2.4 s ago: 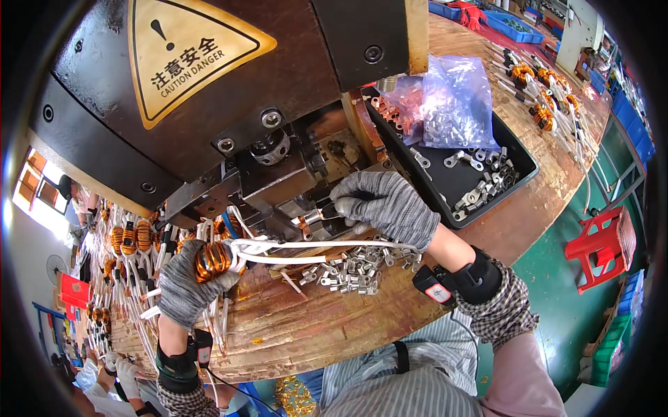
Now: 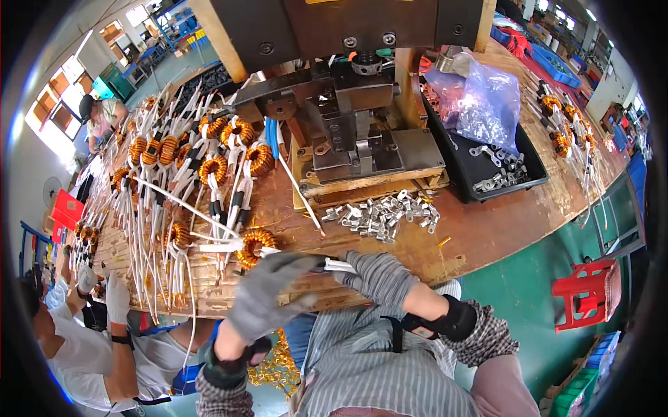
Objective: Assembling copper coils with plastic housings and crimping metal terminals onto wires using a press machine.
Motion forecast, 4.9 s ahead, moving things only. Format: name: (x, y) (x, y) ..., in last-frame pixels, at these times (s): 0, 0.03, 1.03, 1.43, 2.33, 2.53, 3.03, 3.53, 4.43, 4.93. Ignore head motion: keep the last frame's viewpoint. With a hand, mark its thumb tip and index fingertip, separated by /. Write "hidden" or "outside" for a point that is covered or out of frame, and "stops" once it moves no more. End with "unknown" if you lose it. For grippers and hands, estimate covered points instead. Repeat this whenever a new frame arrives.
copper toroid coil with white leads: (256, 250) (258, 248) (264, 250) (264, 251) (268, 247) (271, 245) (270, 245) (267, 247) (271, 245) (263, 248)
left hand: (311, 295)/(304, 265) (324, 288)/(320, 261) (372, 277)/(376, 263) (377, 281)/(375, 271) (375, 266)/(376, 258) (373, 266)/(375, 259) (374, 273)/(376, 256) (371, 277)/(375, 259) (376, 292)/(384, 279) (385, 298)/(394, 283)
right hand: (339, 279)/(346, 265) (343, 278)/(350, 264) (378, 232)/(376, 222) (380, 229)/(380, 220) (405, 273)/(403, 260) (396, 275)/(398, 262) (389, 272)/(397, 256) (389, 273)/(396, 256) (433, 238)/(433, 223) (411, 236)/(413, 229)

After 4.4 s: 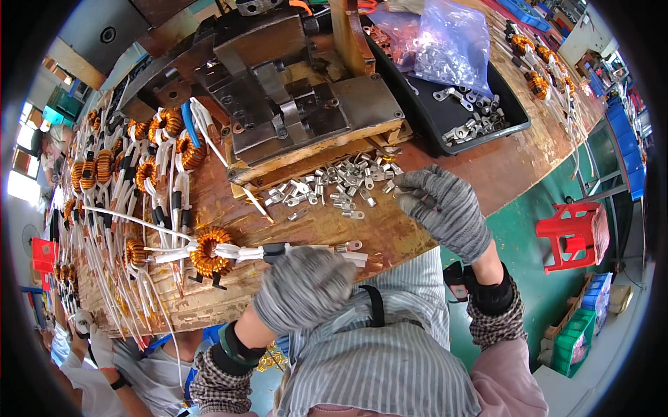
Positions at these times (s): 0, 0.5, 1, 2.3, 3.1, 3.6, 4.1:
silver ring terminal: hidden hidden (412, 255) (383, 272) stops
left hand: (342, 280)/(348, 265) (356, 281)/(363, 262) (363, 280)/(364, 267) (367, 279)/(373, 263) (368, 275)/(372, 261) (368, 274)/(378, 252) (369, 274)/(377, 251)
right hand: (400, 209)/(398, 190) (374, 206)/(375, 196) (416, 259)/(419, 249) (393, 274)/(393, 270) stops

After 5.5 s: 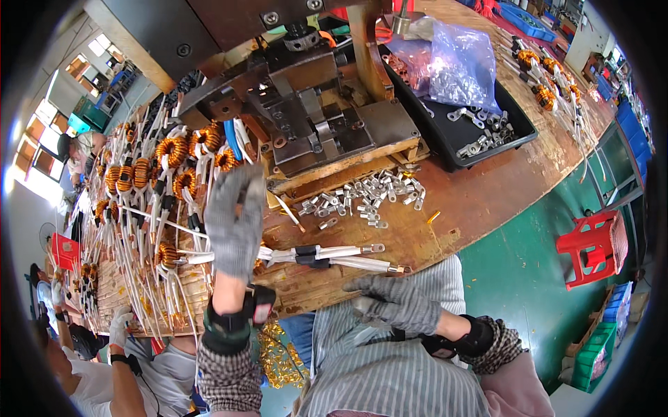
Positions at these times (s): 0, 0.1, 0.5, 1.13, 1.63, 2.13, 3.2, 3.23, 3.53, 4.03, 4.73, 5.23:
copper toroid coil with white leads: (258, 257) (258, 257) (258, 257) (258, 257) (248, 252) (190, 286) (163, 235) (165, 233) (188, 235) (191, 214) (194, 205) (192, 205)
silver ring terminal: (374, 248) (374, 248) (374, 248) (374, 248) (343, 237) (350, 253) (339, 138) (340, 139) (331, 171) (332, 142) (320, 132) (319, 132)
silver ring terminal: (401, 270) (401, 270) (401, 270) (401, 270) (399, 268) (426, 288) (395, 247) (395, 246) (390, 239) (377, 216) (372, 203) (369, 201)
left hand: (264, 183)/(257, 172) (261, 155)/(253, 145) (267, 155)/(264, 149) (272, 165)/(264, 153) (271, 314)/(283, 295) (194, 345)/(230, 306) (150, 279)/(164, 220) (150, 276)/(163, 219) (169, 258)/(185, 217) (174, 242)/(189, 207) (175, 224)/(194, 197) (175, 221)/(197, 196)
right hand: (360, 305)/(351, 288) (347, 306)/(338, 291) (339, 294)/(329, 269) (334, 294)/(325, 280) (296, 261)/(289, 250) (261, 308)/(237, 263) (398, 202)/(360, 200) (412, 203)/(375, 207) (377, 143)/(370, 161) (342, 141)/(344, 148) (334, 130)/(340, 138) (335, 134)/(342, 141)

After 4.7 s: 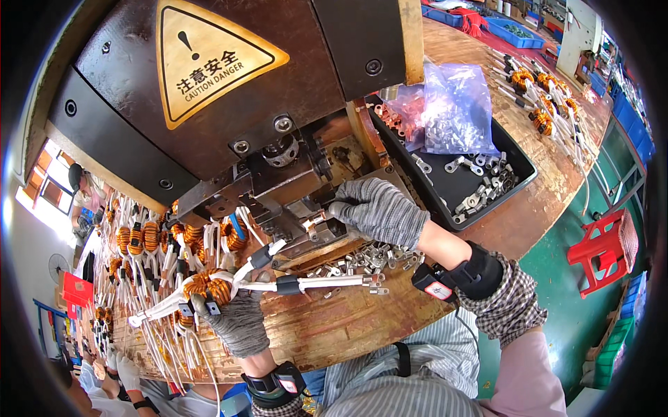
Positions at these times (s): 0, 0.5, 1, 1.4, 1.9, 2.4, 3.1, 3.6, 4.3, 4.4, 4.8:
copper toroid coil with white leads: (209, 289) (206, 289) (207, 289) (203, 296) (196, 313) (187, 327) (180, 315) (180, 305) stops
silver ring terminal: (318, 219) (318, 219) (324, 216) (336, 241) (331, 273) (325, 309) (312, 291) (299, 274) stops
silver ring terminal: (373, 279) (369, 280) (369, 279) (372, 302) (361, 252) (350, 261) (336, 240) (321, 220) stops
left hand: (192, 300)/(207, 270) (192, 298)/(210, 271) (192, 298)/(210, 270) (185, 315)/(201, 279) (190, 338)/(191, 293) (179, 346)/(181, 300) (184, 337)/(174, 293) (188, 330)/(175, 285) stops
right hand: (333, 210)/(339, 214) (334, 212)/(342, 216) (375, 215)/(381, 217) (363, 235)/(381, 230) (335, 348)/(340, 334) (369, 248)/(370, 258) (352, 228)/(355, 240) (334, 206)/(340, 219) (334, 207)/(341, 207) stops

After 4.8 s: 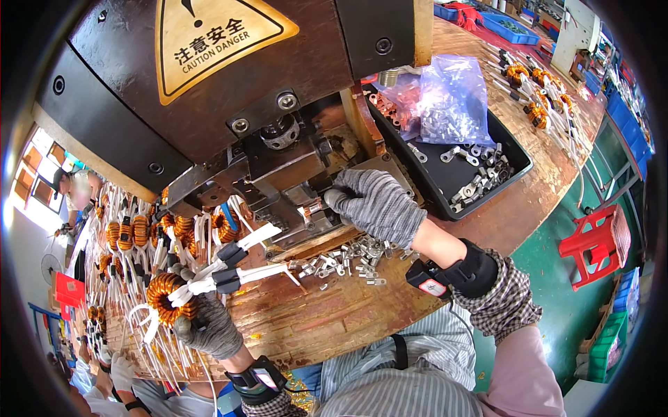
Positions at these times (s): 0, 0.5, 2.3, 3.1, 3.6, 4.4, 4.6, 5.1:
copper toroid coil with white leads: (170, 298) (164, 297) (304, 330) (545, 230) (567, 60) (586, 116) stops
left hand: (183, 322)/(168, 280) (184, 323)/(164, 279) (350, 364)/(321, 319) (336, 341)/(321, 304) (302, 321)/(305, 312) (316, 333)/(315, 321) (348, 319)/(348, 306) (369, 316)/(371, 298)
right hand: (330, 197)/(337, 195) (330, 196)/(337, 198) (376, 334)/(386, 295) (526, 280)/(489, 275) (562, 88)/(554, 92) (433, 306)/(435, 298) (397, 314)/(402, 308) (366, 325)/(376, 322)

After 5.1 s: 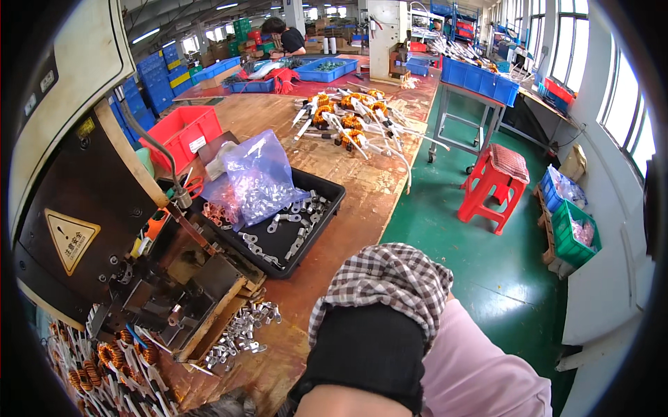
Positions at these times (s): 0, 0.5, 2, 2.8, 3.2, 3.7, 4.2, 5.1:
copper toroid coil with white leads: hidden hidden hidden (215, 410) (200, 416) (202, 416) (199, 416) (210, 416)
left hand: (284, 378)/(277, 363) (259, 409)/(240, 393) unknown
right hand: (264, 383)/(270, 378) (297, 390)/(304, 379) (307, 368)/(309, 355) (261, 395)/(251, 377) (251, 378)/(254, 365) (256, 385)/(270, 372) (251, 375)/(267, 383) (268, 387)/(257, 382)

